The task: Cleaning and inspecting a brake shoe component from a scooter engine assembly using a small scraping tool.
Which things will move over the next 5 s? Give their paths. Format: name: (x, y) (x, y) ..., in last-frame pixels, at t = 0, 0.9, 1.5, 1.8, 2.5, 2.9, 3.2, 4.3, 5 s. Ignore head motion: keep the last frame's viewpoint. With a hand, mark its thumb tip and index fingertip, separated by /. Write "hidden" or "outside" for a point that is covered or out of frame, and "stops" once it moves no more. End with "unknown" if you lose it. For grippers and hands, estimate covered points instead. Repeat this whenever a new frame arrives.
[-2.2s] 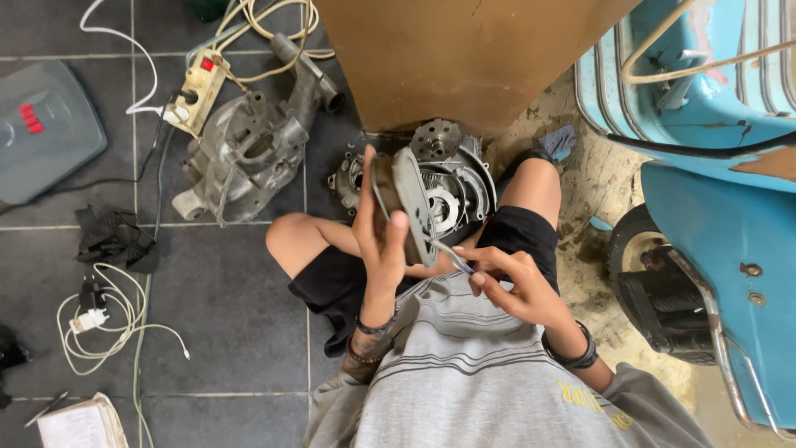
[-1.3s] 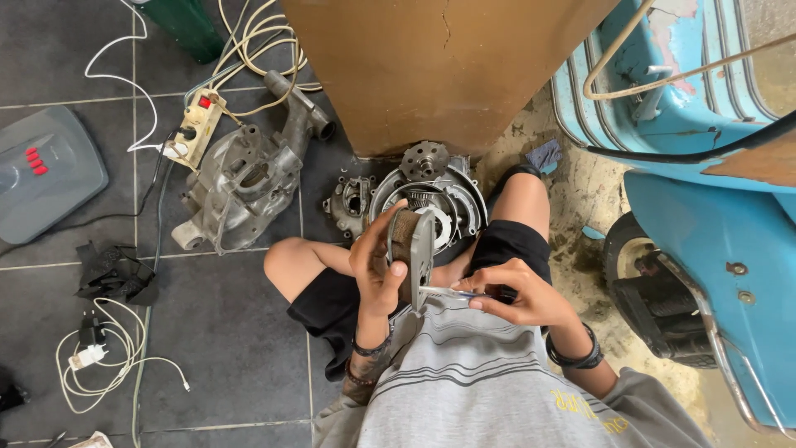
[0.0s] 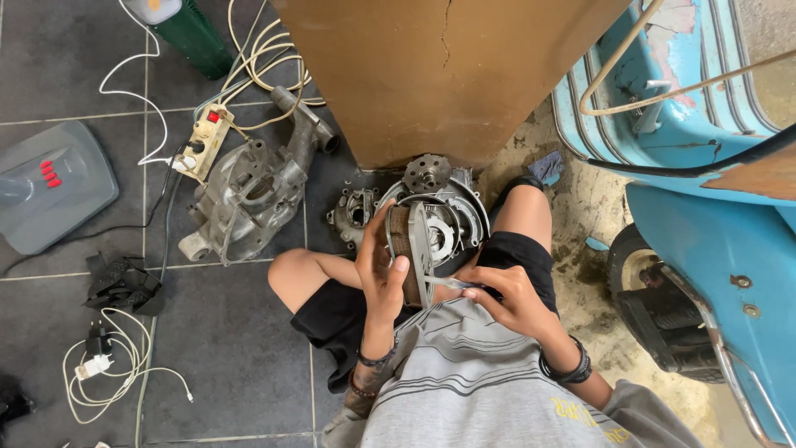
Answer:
oval metal component with brown band: (410, 253) (411, 247) (403, 244) (409, 242) (421, 263) (427, 280) (422, 281) (432, 250) (414, 254)
small blue-handled scraping tool: (456, 285) (464, 274) (460, 271) (463, 266) (463, 278) stops
left hand: (406, 255)/(387, 199) (435, 270)/(395, 209) (422, 257)/(374, 205) (437, 263)/(380, 205) (454, 285)/(407, 223) (457, 309)/(418, 239) (451, 311)/(409, 242) (428, 292)/(445, 232) (415, 287)/(421, 220)
right hand: (466, 285)/(454, 277) (464, 281)/(461, 263) (473, 273)/(461, 262) (474, 269)/(463, 257) (483, 275)/(458, 275) (484, 284)/(464, 297) (483, 289)/(473, 285) (471, 291)/(465, 286) (469, 289)/(469, 286)

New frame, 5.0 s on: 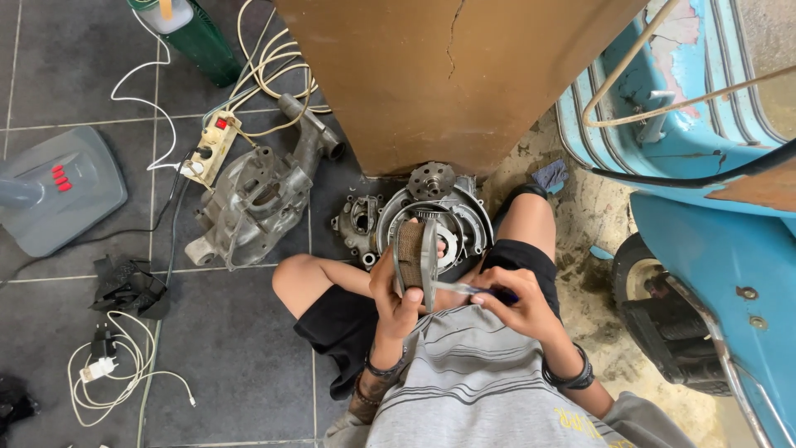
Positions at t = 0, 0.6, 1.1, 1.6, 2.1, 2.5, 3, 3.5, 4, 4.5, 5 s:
oval metal component with brown band: (417, 260) (445, 274) (453, 282) stops
small blue-handled scraping tool: (469, 290) (483, 299) (506, 299) (510, 297) (509, 297) (505, 302) stops
left hand: (417, 293)/(423, 227) (452, 305)/(439, 235) (457, 315)/(449, 247) stops
right hand: (471, 296)/(472, 293) (478, 301)/(483, 305) (479, 301)/(484, 311) (480, 302)/(489, 312) (477, 301)/(486, 311) (476, 305)/(485, 317) (476, 299)/(484, 310) (477, 306)/(486, 317) stops

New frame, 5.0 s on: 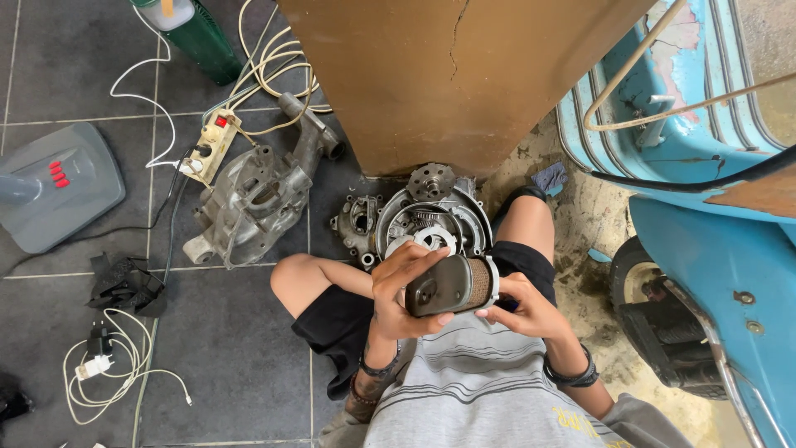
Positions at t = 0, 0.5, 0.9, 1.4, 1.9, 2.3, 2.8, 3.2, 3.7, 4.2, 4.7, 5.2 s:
oval metal component with brown band: (451, 284) (454, 285) (454, 283) (453, 282) (453, 283) (447, 283) (444, 281) (444, 277) (460, 271) (459, 266) stops
small blue-handled scraping tool: (504, 304) (506, 302) (508, 297) (507, 296) (507, 296) (501, 302) (501, 301) (494, 307) (551, 331) (556, 348) (566, 349) (563, 352)
left hand: (456, 315)/(449, 248) (458, 316)/(451, 248) (458, 317)/(451, 249) (456, 314)/(449, 246) (456, 316)/(450, 247) (448, 315)/(446, 244) (443, 317)/(442, 243) (449, 311)/(443, 241) (470, 300)/(459, 244) (468, 295)/(459, 233) (464, 294)/(452, 232) (464, 292)/(451, 233)
right hand: (475, 309)/(484, 317) (477, 307)/(486, 317) (479, 300)/(483, 311) (477, 304)/(486, 315) (478, 306)/(487, 316) (477, 306)/(485, 316) (480, 307)/(481, 313) (475, 303)/(466, 313) (542, 340)/(546, 362) (563, 368)/(570, 386) (572, 372)/(581, 390) (572, 372)/(582, 392)

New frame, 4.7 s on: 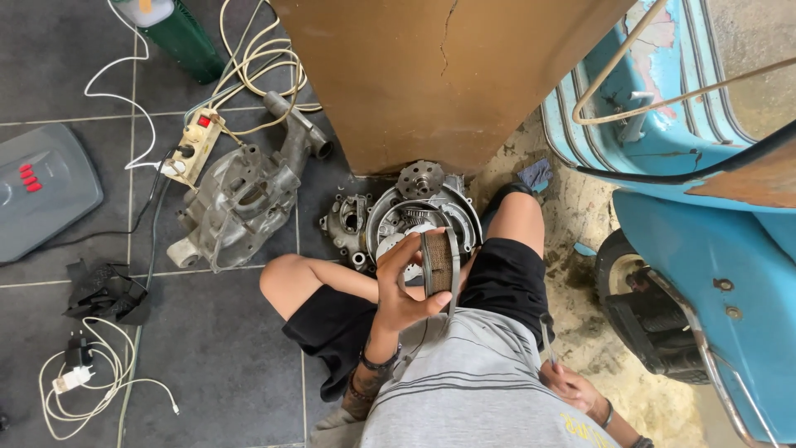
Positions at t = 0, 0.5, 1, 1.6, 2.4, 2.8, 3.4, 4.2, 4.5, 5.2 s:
small blue-handled scraping tool: (550, 346) (546, 348) (541, 348) hidden hidden (517, 252) (476, 250) (475, 256) stops
left hand: (450, 295)/(438, 233) (450, 293)/(437, 234) (450, 291)/(440, 232) (452, 288)/(443, 229) (453, 289)/(442, 233) (452, 293)/(440, 233) (419, 268)/(446, 259) (422, 278)/(452, 252) (422, 283)/(450, 238) (424, 287)/(446, 228)
right hand: (556, 368)/(564, 386) (556, 368)/(566, 388) (554, 366)/(555, 380) (550, 394)/(543, 393) (561, 359)/(559, 362) (509, 264)/(497, 255) (493, 264)/(478, 243) (487, 267)/(475, 241) (487, 267)/(475, 246) (490, 270)/(478, 250)

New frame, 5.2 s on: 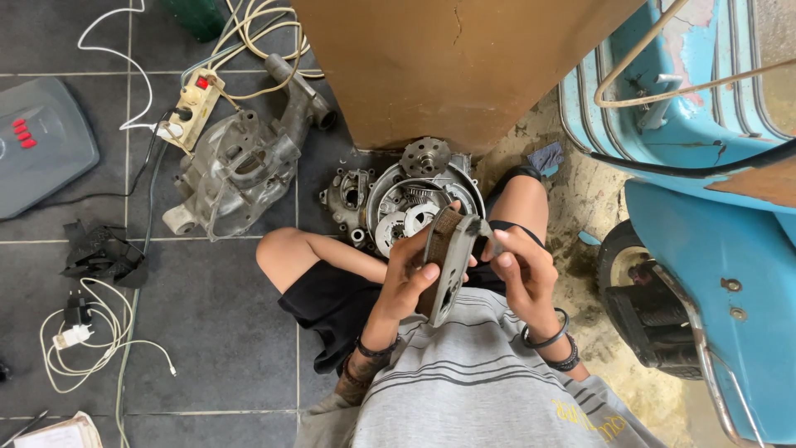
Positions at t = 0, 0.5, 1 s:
small blue-handled scraping tool: (493, 244) (488, 245) (480, 256)
left hand: (435, 272)/(461, 211) (432, 269)/(464, 218) (429, 269)/(463, 228)

